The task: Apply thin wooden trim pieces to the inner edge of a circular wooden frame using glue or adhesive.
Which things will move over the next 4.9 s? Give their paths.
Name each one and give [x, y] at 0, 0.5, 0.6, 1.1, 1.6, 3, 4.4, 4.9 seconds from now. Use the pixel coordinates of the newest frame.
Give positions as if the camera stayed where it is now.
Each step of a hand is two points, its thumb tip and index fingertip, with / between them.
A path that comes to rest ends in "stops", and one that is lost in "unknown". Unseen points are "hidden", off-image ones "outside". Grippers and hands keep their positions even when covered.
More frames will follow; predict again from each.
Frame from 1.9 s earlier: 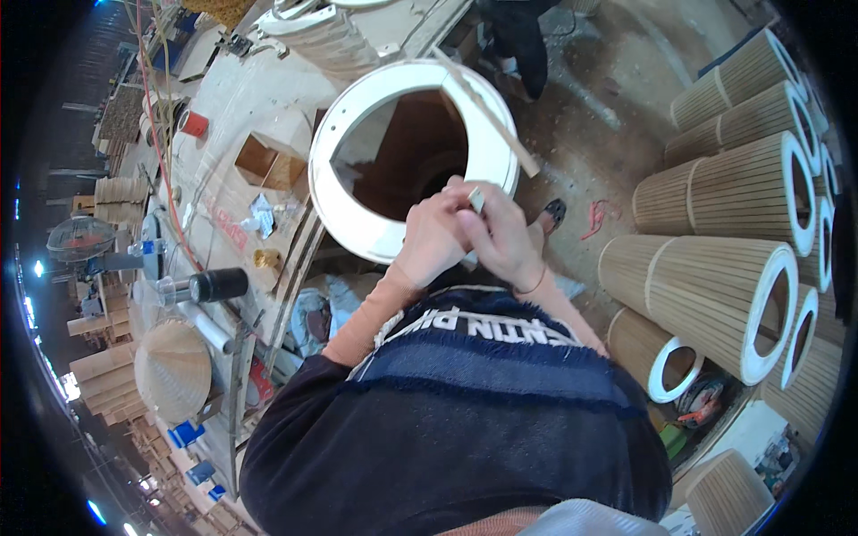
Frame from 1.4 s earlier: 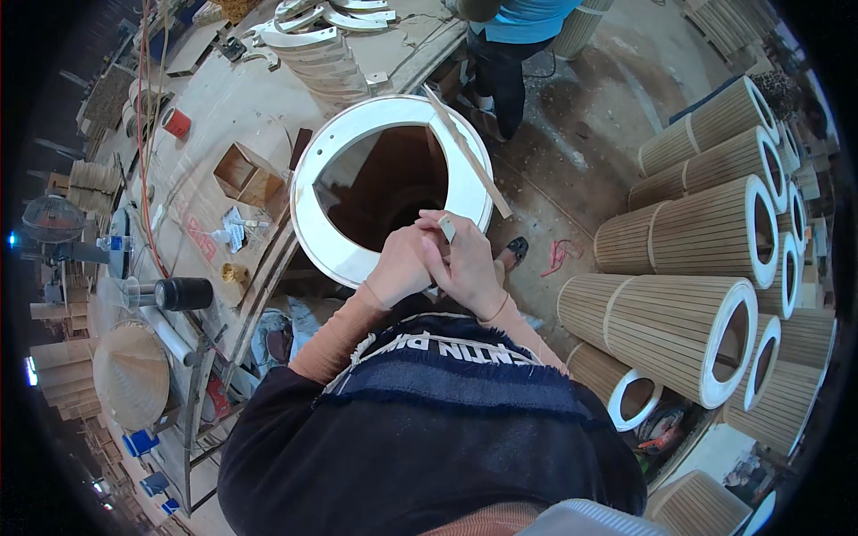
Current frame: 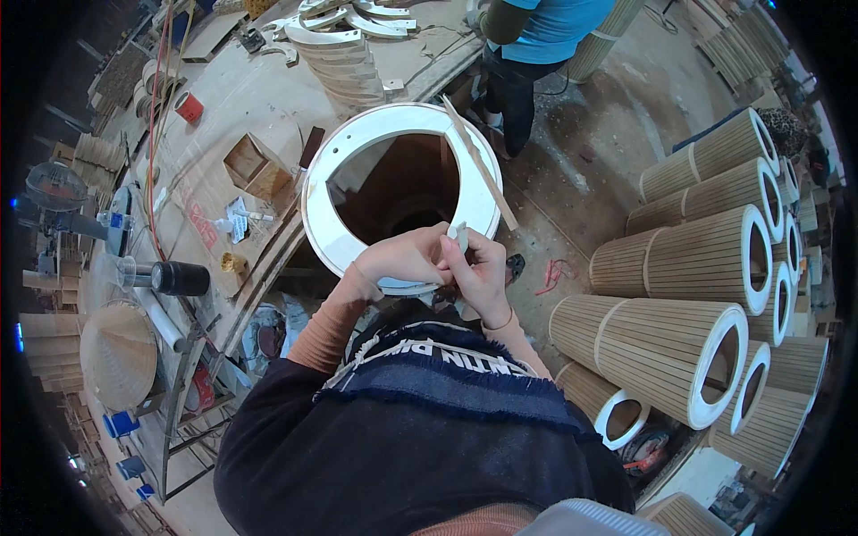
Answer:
short pale wooden strip: [459, 234] [478, 261] [484, 265] [491, 277] [505, 295] [549, 270] [509, 241] [496, 223]
left hand: [452, 277]/[457, 255] [449, 264]/[461, 243] [450, 262]/[462, 240] [444, 254]/[460, 242] [460, 249]/[465, 242] [469, 258]/[457, 244] stops
right hand: [442, 245]/[441, 251] [456, 251]/[459, 267] [459, 254]/[459, 267] [462, 260]/[459, 268] [494, 278]/[483, 275] [549, 262]/[523, 277] [478, 245]/[485, 245] [470, 237]/[481, 238]

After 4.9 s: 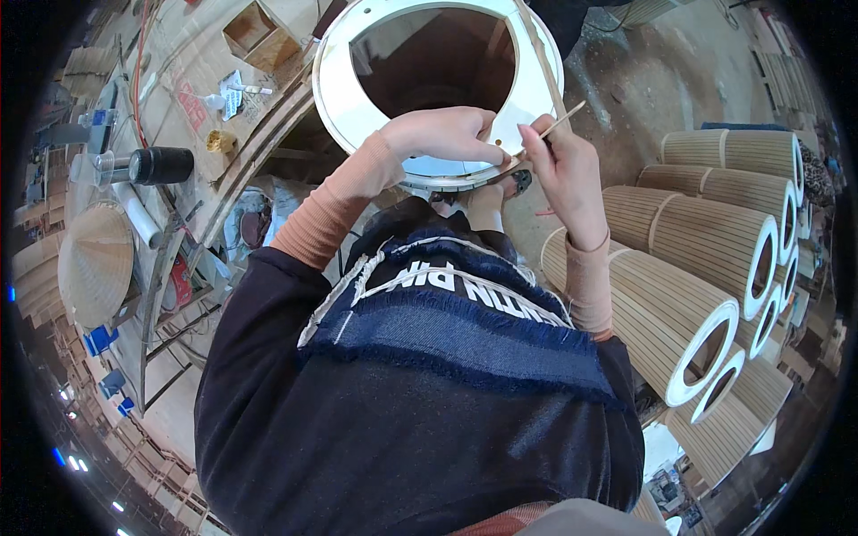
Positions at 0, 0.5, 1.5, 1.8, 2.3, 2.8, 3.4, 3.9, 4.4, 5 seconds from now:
short pale wooden strip: [551, 127] [553, 133] [547, 147] [530, 144] [503, 135] [478, 129] [460, 118] [459, 98] [477, 97] [555, 156]
left hand: [505, 161]/[496, 142] [502, 153]/[503, 141] [508, 157]/[502, 142] [504, 154]/[501, 139] [519, 173]/[492, 130] [522, 151]/[472, 134] [516, 150]/[468, 134] [517, 139]/[479, 134] [505, 96]/[484, 136] [518, 117]/[495, 132]
right hand: [519, 134]/[527, 140] [516, 140]/[526, 147] [517, 142]/[525, 148] [515, 134]/[526, 143] [594, 178]/[578, 152] [561, 176]/[550, 165] [539, 161]/[529, 164] [553, 162]/[541, 167] [506, 141]/[514, 118] [518, 148]/[518, 149]

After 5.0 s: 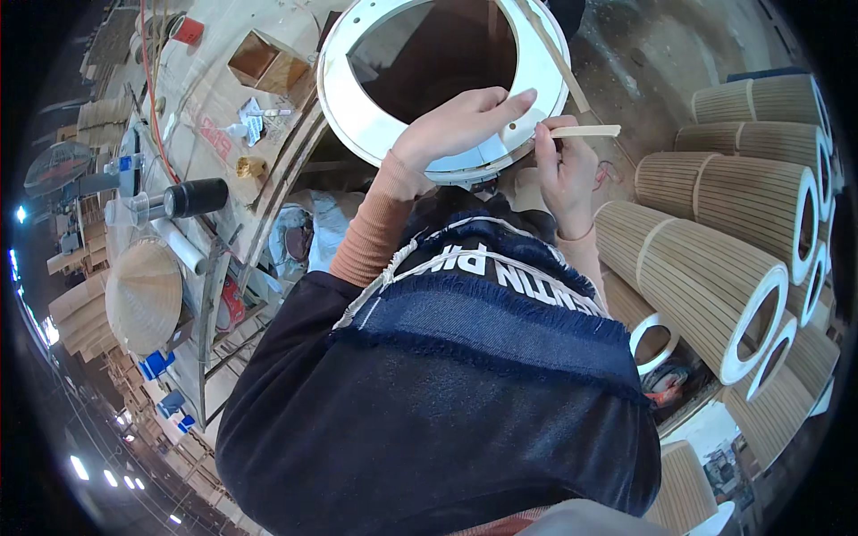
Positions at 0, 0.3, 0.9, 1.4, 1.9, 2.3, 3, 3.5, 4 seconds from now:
short pale wooden strip: [576, 131] [590, 145] [599, 162] [614, 175] [582, 185] [604, 130] [588, 186] [586, 181] [596, 189]
left hand: [530, 97]/[514, 116] [526, 112]/[517, 123] [528, 115]/[515, 121] [543, 130]/[512, 120] [545, 121]/[512, 119] [543, 138]/[507, 87] [539, 142]/[530, 135] [535, 140]/[528, 132] [521, 95]/[493, 81]
right hand: [537, 129]/[538, 130] [541, 135]/[539, 135] [561, 142]/[553, 134] [595, 155]/[580, 140] [562, 152]/[565, 138] [571, 96]/[568, 77] [558, 153]/[562, 138] [555, 150]/[558, 134] [568, 158]/[571, 144]

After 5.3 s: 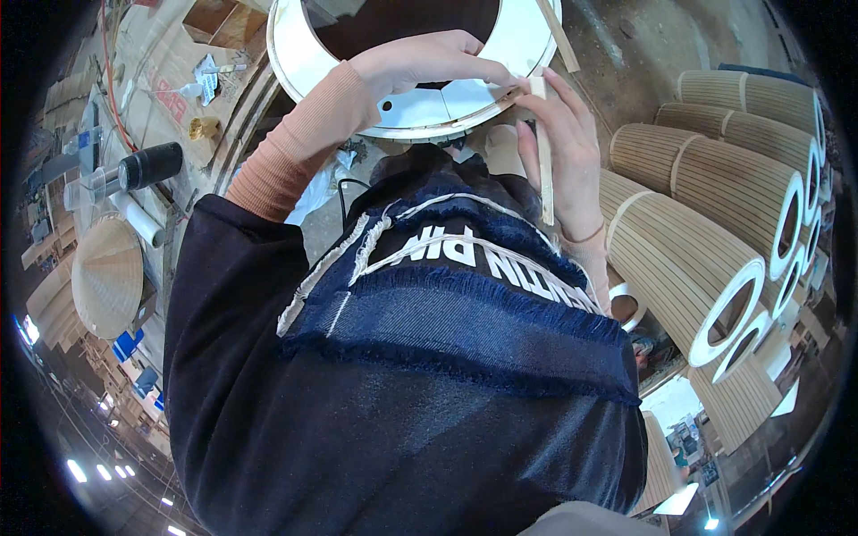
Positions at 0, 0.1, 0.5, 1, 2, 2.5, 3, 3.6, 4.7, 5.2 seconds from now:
short pale wooden strip: [544, 150] [562, 149] [569, 165] [604, 157] [407, 14] [313, 61] [315, 77] [320, 103] stops
long pointed wooden strip: [559, 29] [559, 29] [559, 29] [559, 29] [559, 29] outside outside outside [665, 9] [654, 63]
left hand: [513, 92]/[484, 68] [512, 94]/[481, 70] [524, 94]/[479, 65] [524, 103]/[485, 75] [420, 44]/[418, 57] [333, 82]/[312, 106] [356, 69]/[301, 68] [513, 39]/[478, 65] [516, 36]/[480, 51] [542, 102]/[490, 48]
right hand: [526, 123]/[524, 98] [539, 121]/[544, 96] [552, 131]/[558, 110] [602, 127]/[593, 100] [501, 19]/outside [535, 8]/outside [583, 21]/[579, 15] [565, 36]/[554, 24] [571, 47]/[563, 43] [568, 75]/[560, 64]

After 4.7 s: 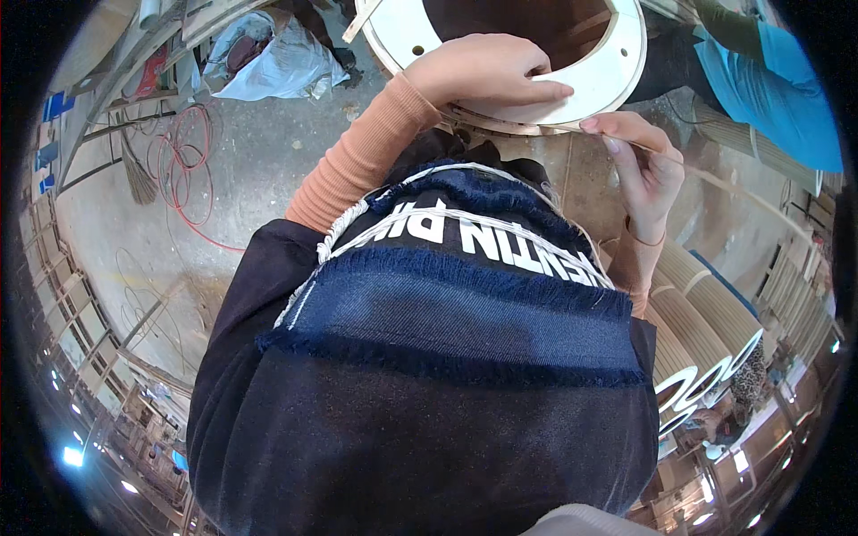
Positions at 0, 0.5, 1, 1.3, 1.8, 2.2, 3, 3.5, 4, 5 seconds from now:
long pointed wooden strip: [704, 176] [657, 201] [672, 206] [680, 188] [685, 158] [678, 131] [596, 49] [582, 35] [609, 244] [676, 162]
left hand: [567, 93]/[527, 80] [540, 155]/[538, 85] [547, 150]/[533, 90] [549, 154]/[535, 91] [552, 135]/[539, 78] [545, 143]/[552, 76] [541, 118]/[525, 82] [539, 137]/[543, 78] [529, 142]/[535, 68] [528, 123]/[536, 72]
right hand: [603, 137]/[600, 128] [580, 153]/[583, 140] [576, 146]/[572, 131] [577, 145]/[572, 125] [582, 142]/[583, 114] [566, 134]/[559, 122] [553, 109]/[550, 89] [550, 107]/[548, 93] [552, 166]/[557, 145] [611, 130]/[605, 116]

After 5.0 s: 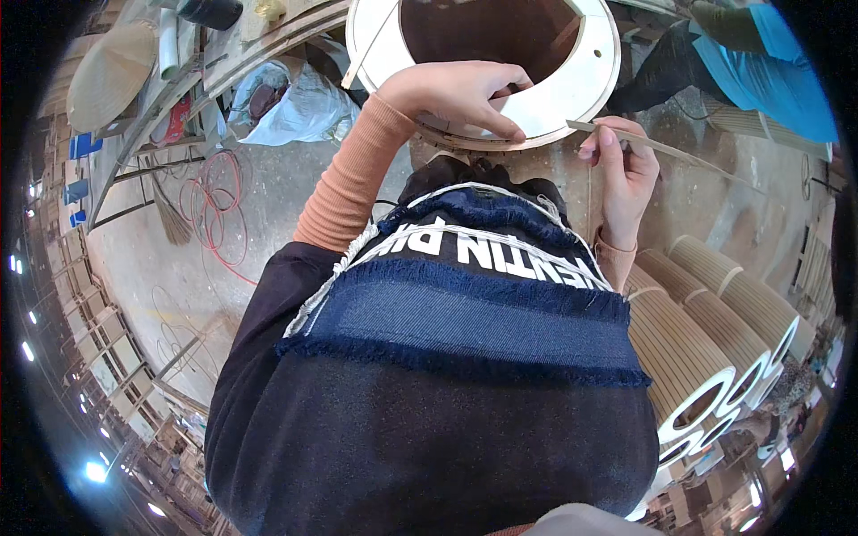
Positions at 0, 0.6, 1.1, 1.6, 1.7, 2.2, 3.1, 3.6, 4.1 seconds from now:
short pale wooden strip: [371, 42] [371, 42] [371, 42] [376, 9] [372, 1] outside outside stops
long pointed wooden strip: [666, 150] [647, 143] [653, 157] [607, 107] [582, 83] [493, 42] [437, 16] [398, 95] [379, 149]
wooden cylinder frame with white ring top: [483, 40] [483, 40] [483, 40] [474, 29] [468, 25] [474, 25] [479, 40] stops
left hand: [521, 140]/[524, 90] [531, 98]/[528, 78] [470, 83]/[458, 66] [382, 32]/[363, 31] [383, 19]/[366, 17] outside [355, 11]/[357, 25] [337, 58]/[338, 72] [336, 90]/[332, 100]
right hand: [599, 132]/[591, 120] [579, 134]/[574, 125] [576, 143]/[578, 127] [535, 87]/[533, 67] [509, 70]/[509, 50] [445, 26]/[456, 12] [397, 11]/[402, 8] [344, 67]/[352, 58] [342, 94]/[348, 88]

